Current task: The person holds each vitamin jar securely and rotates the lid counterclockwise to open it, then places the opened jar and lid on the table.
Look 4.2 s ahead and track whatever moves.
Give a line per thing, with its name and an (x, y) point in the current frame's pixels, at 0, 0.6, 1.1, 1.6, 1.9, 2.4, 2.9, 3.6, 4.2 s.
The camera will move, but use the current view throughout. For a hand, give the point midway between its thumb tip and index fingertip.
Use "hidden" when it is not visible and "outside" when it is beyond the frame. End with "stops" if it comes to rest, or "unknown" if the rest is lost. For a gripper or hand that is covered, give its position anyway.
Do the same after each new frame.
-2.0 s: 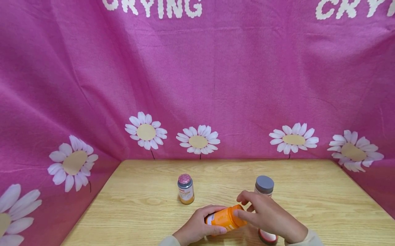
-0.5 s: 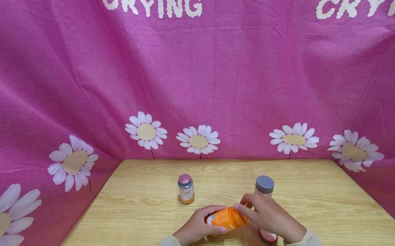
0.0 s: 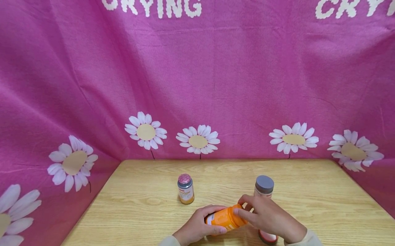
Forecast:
orange vitamin jar: (222, 219) (222, 219) (223, 218) (222, 215) (219, 207) (223, 195) (223, 192) stops
orange jar lid: (239, 215) (239, 214) (240, 212) (244, 209) (243, 213) (235, 228) (229, 238) (226, 236) (227, 240)
left hand: (227, 213) (227, 212) (227, 212) (224, 207) (221, 199) (224, 188) (225, 185) stops
right hand: (236, 207) (236, 209) (237, 207) (241, 206) (240, 210) (232, 223) (228, 233) (225, 229) (226, 238)

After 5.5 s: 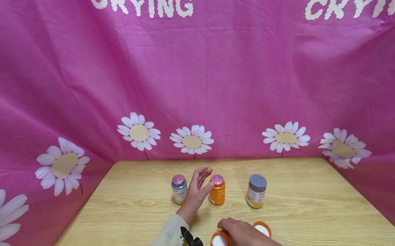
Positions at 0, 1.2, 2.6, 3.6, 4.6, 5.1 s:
gray vitamin jar with white label: (256, 195) (256, 195) (254, 195) (229, 206) (212, 212) (212, 214)
gray jar lid with orange interior: (257, 182) (257, 182) (257, 183) (239, 193) (227, 204) (226, 206)
left hand: (213, 172) (249, 170) (257, 191) (235, 200) (220, 207) (218, 208)
right hand: (220, 236) (252, 177) (255, 182) (238, 191) (225, 202) (222, 203)

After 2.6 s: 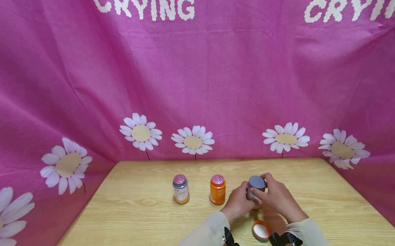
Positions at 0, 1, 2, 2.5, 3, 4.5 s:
gray vitamin jar with white label: (254, 194) (230, 205) (214, 210) stops
gray jar lid with orange interior: (257, 183) (240, 192) (227, 203) (226, 205) (227, 207) (229, 208)
left hand: (257, 191) (235, 200) (220, 206) stops
right hand: (255, 181) (238, 191) (226, 202) (223, 202) (227, 199) (229, 201)

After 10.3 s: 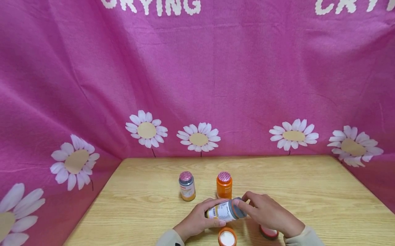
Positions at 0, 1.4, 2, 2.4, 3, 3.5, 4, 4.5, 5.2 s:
gray vitamin jar with white label: (221, 212) (222, 212) (222, 213) (222, 212) (221, 213) (221, 212) (221, 211) (215, 203) (170, 199)
gray jar lid with orange interior: (239, 208) (240, 209) (240, 210) (240, 209) (240, 210) (241, 208) (242, 205) (245, 201) (225, 211)
left hand: (226, 206) (227, 207) (226, 206) (227, 207) (226, 206) (226, 206) (225, 205) (216, 197) (174, 193)
right hand: (238, 200) (239, 206) (240, 201) (239, 205) (238, 204) (238, 205) (240, 203) (243, 199) (223, 208)

